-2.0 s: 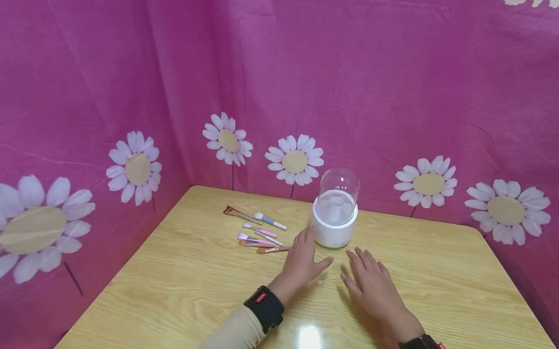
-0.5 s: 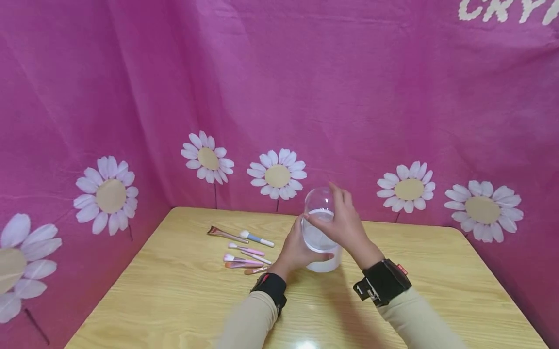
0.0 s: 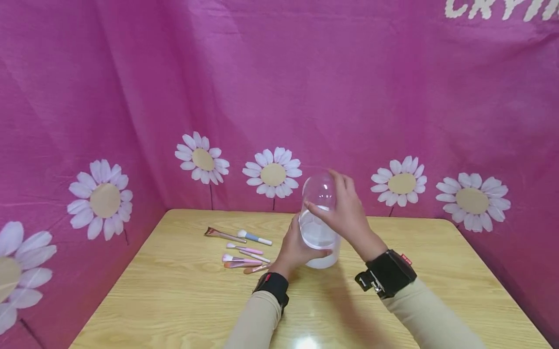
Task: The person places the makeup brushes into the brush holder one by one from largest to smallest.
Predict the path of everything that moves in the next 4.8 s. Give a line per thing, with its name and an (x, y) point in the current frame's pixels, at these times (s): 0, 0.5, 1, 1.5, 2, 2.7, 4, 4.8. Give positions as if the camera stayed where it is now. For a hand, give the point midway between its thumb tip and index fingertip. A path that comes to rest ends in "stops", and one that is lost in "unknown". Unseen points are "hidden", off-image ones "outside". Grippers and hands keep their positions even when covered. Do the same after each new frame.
clear plastic dome lid: (320, 198) (369, 205) (360, 235) (361, 234) (362, 235) (361, 234) (365, 234) (375, 231)
bronze fan brush: (224, 236) (224, 236) (224, 236) (224, 236) (224, 236) (224, 236) (213, 225) (252, 209)
left hand: (320, 228) (320, 228) (319, 228) (317, 225) (316, 225) (311, 223) (231, 228) (258, 205)
right hand: (321, 187) (370, 189) (360, 218) (360, 218) (361, 217) (361, 217) (363, 218) (376, 209)

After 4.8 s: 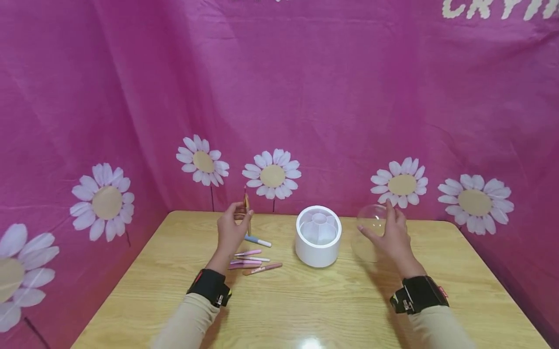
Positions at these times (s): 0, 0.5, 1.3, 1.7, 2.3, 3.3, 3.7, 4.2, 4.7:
bronze fan brush: (247, 210) (297, 206) (316, 202) (316, 209) (319, 220) stops
blue and white handled brush: (256, 240) (256, 240) (256, 240) (256, 240) (256, 240) (256, 240) (260, 242) (261, 248) (253, 227)
left hand: (254, 207) (301, 199) (320, 196) (319, 209) (319, 216) (288, 224) (262, 234) (264, 237) (260, 228)
right hand: (373, 211) (335, 235) (329, 241) stops

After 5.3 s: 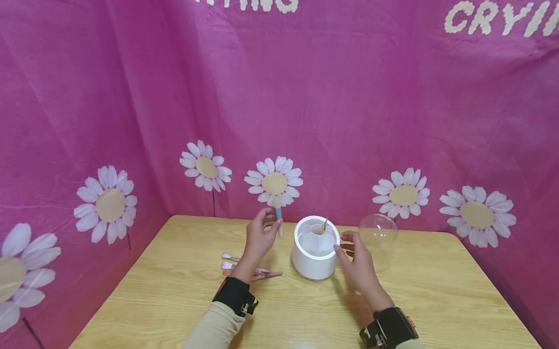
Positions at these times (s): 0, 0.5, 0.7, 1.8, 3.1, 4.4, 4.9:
blue and white handled brush: (279, 214) (294, 215) (295, 217) (305, 236) (298, 233) stops
left hand: (283, 215) (298, 217) (300, 218) (306, 233) (292, 252) (220, 246) (220, 246)
right hand: (339, 237) (335, 243) (335, 242) (335, 242) (334, 252) (245, 252) (245, 255)

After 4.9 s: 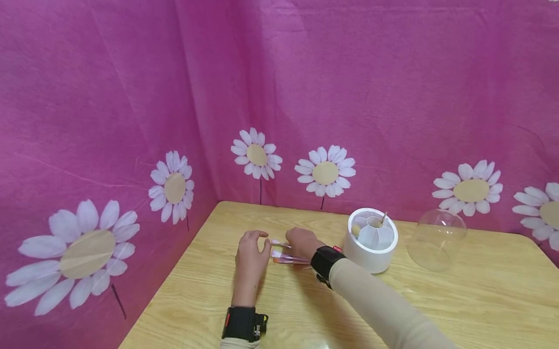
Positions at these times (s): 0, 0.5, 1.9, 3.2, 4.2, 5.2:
small pink brush with pale bristles: (285, 245) (312, 225) (408, 220) (389, 231) (378, 243) (383, 233)
left hand: (272, 235) (290, 237) (357, 245) stops
right hand: (294, 245) (317, 230) (406, 223) (391, 228) (381, 242) (393, 230)

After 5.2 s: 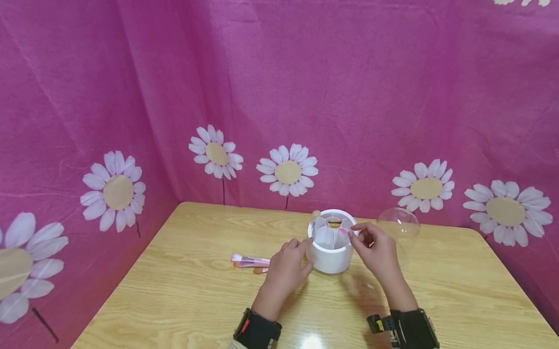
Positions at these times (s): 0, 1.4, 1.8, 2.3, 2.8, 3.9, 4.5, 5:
wide pink brush with pink-white bristles: (249, 260) (249, 260) (250, 261) (250, 262) (256, 254) (361, 225) (355, 226) (348, 233)
left hand: (315, 246) (243, 226) (244, 227) (246, 227) (247, 228) (321, 242) (327, 249) (328, 250)
right hand: (351, 230) (257, 257) (259, 260) (261, 264) (264, 259) (355, 226) stops

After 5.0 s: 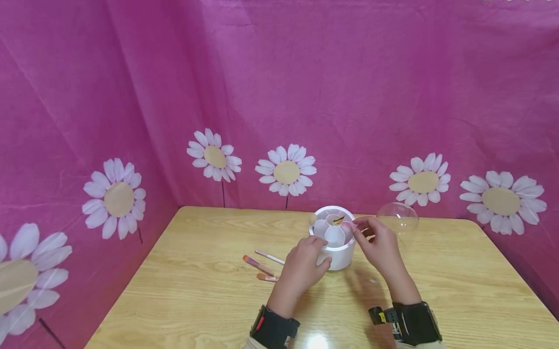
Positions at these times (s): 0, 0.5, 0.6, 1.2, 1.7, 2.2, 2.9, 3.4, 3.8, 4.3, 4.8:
pink brush with orange bristles: (259, 267) (259, 267) (259, 267) (259, 267) (259, 267) (259, 267) (264, 268) (251, 255) (267, 233) (304, 225) (306, 227)
left hand: (330, 247) (330, 248) (330, 248) (331, 249) (308, 235) (265, 233) (267, 262) (260, 260) (270, 228) (310, 227) (312, 228)
right hand: (353, 223) (351, 227) (350, 227) (355, 219) (361, 222) (356, 228) (358, 226) (354, 230) (353, 231) (346, 237) (344, 244)

